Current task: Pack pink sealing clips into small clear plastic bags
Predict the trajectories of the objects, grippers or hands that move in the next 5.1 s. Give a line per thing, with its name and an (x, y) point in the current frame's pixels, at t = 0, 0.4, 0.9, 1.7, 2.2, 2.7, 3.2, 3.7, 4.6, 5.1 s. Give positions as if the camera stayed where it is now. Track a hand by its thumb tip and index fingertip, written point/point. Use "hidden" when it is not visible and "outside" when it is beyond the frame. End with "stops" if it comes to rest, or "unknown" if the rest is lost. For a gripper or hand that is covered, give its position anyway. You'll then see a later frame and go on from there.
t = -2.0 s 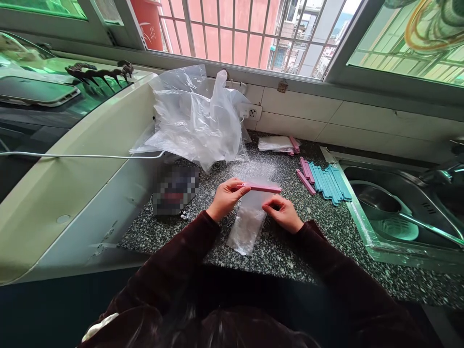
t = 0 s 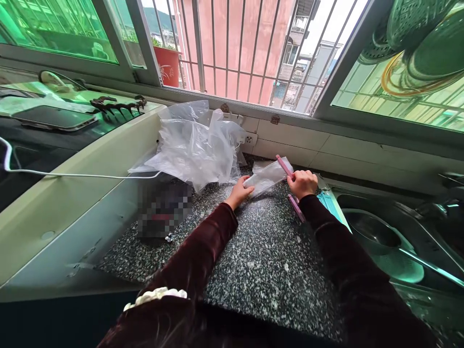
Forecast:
folded clear plastic bag: (267, 178) (267, 167) (268, 165) (264, 167) stops
clear plastic bag: hidden hidden hidden hidden (212, 158) (209, 156) (208, 159) (237, 185) (267, 242) (241, 269)
left hand: (254, 188)/(251, 178) (252, 174)/(247, 160) (257, 174)/(255, 163) (250, 183)/(253, 178) (217, 201)/(218, 198) (206, 198)/(202, 186) (209, 199)/(210, 187) (220, 205)/(224, 192) (247, 226)/(249, 228) (214, 262)/(216, 266)
right hand: (289, 176)/(292, 177) (288, 166)/(291, 168) (285, 167)/(289, 168) (271, 169)/(271, 172) (228, 183)/(229, 187) (207, 173)/(213, 181) (218, 178)/(221, 182) (261, 198)/(261, 201) (298, 279)/(287, 277) (258, 334)/(265, 333)

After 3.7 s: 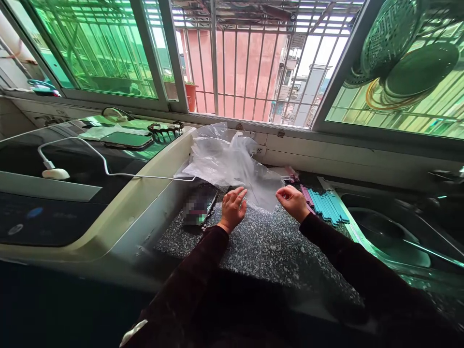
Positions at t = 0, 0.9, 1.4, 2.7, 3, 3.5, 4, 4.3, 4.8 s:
clear plastic bag: (257, 184) (287, 220) (268, 244) (260, 238) (262, 233) (260, 222) (264, 218) (262, 220) (262, 228)
left hand: (244, 201)/(247, 191) (268, 214)/(270, 217) (244, 244)/(245, 249) (236, 228)/(245, 228) (252, 192)/(259, 185) (253, 183)/(253, 181) (275, 228)/(279, 218) (252, 194)/(254, 186) (243, 225)/(242, 228)
right hand: (277, 194)/(277, 196) (313, 245)/(305, 246) (286, 292)/(291, 294) (276, 200)/(274, 201) (278, 194)/(275, 195) (284, 189)/(280, 190) (282, 188)/(279, 190) (284, 192)/(282, 196) (282, 232)/(282, 237)

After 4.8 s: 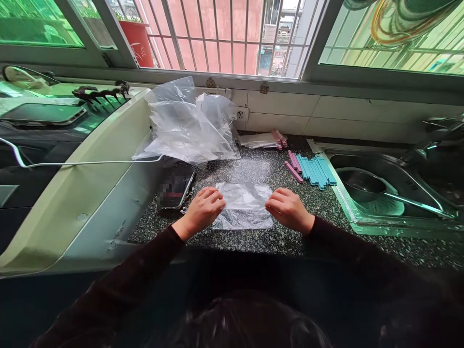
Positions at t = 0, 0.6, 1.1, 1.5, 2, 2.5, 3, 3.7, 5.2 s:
left hand: (223, 203)/(224, 206) (224, 227)/(222, 222) (226, 197)/(231, 191) (220, 204)/(223, 193) (221, 195)/(223, 188) (230, 201)/(234, 191) (224, 188)/(223, 191) (243, 214)/(247, 207) (221, 223)/(227, 215)
right hand: (266, 205)/(267, 209) (264, 225)/(266, 223) (260, 187)/(258, 187) (267, 190)/(265, 189) (262, 187)/(262, 184) (260, 186)/(261, 188) (262, 186)/(262, 183) (258, 187)/(260, 191) (263, 212)/(262, 208)

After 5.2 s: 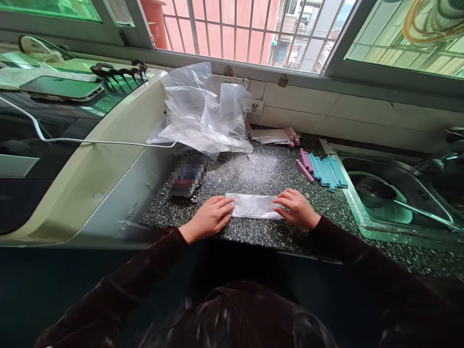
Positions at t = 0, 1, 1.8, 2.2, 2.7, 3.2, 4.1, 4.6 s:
clear plastic bag: (254, 207) (262, 215) (263, 221) (264, 205) (264, 203) (258, 199) (254, 202) (253, 209)
pink sealing clip: (304, 170) (304, 170) (304, 170) (304, 170) (304, 170) (304, 169) (286, 168) (263, 179)
left hand: (230, 214)/(236, 207) (236, 201)/(238, 193) (248, 193)/(251, 194) (257, 172)/(254, 173) (267, 185)/(265, 186) (261, 185)/(260, 184) (260, 187)/(261, 184) (261, 184)/(262, 187)
right hand: (273, 207)/(272, 203) (275, 204)/(278, 205) (264, 210)/(267, 208) (264, 203)/(271, 206) (270, 185)/(274, 190) (302, 174)/(304, 173) (289, 173)/(292, 176) (271, 186)/(274, 186)

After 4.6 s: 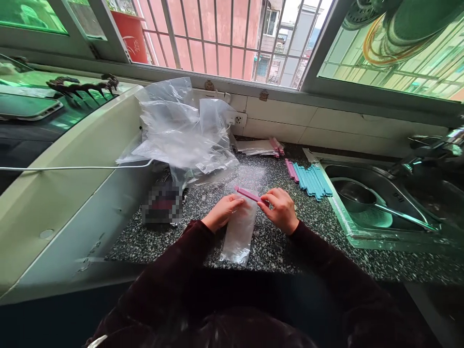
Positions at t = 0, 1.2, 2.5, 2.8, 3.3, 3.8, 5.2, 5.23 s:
left hand: (247, 201)/(249, 204) (251, 205)/(252, 205) (241, 189)/(247, 204) (241, 189)/(246, 204) stops

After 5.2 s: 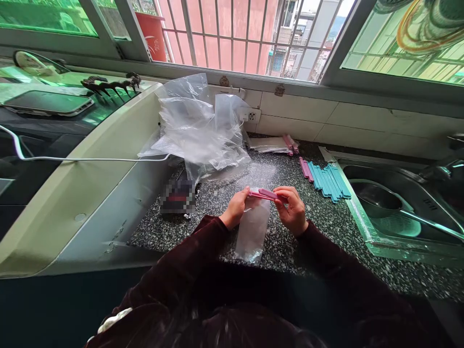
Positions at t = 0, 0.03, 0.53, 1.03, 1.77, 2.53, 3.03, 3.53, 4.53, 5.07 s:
clear plastic bag: (253, 226) (253, 226) (252, 225) (251, 223) (246, 221) (242, 217) (238, 217) (238, 216) (241, 218) (244, 215)
pink sealing clip: (263, 195) (263, 195) (267, 196) (270, 195) (275, 194) (277, 193) (274, 194) (274, 194) (275, 201) (280, 198)
left hand: (251, 183)/(259, 196) (251, 183)/(259, 196) (250, 182)/(256, 196) (247, 182)/(254, 195) (241, 180)/(248, 192) (235, 180)/(240, 187) (233, 177)/(232, 186) (233, 177)/(233, 187) (238, 177)/(242, 192) (251, 184)/(249, 192)
right hand: (276, 200)/(274, 196) (276, 200)/(274, 196) (280, 198)/(279, 194) (284, 196)/(283, 193) (288, 197)/(287, 193) (292, 197)/(289, 193) (289, 198)/(287, 196) (288, 198)/(286, 196) (271, 203)/(273, 202) (277, 199)/(278, 199)

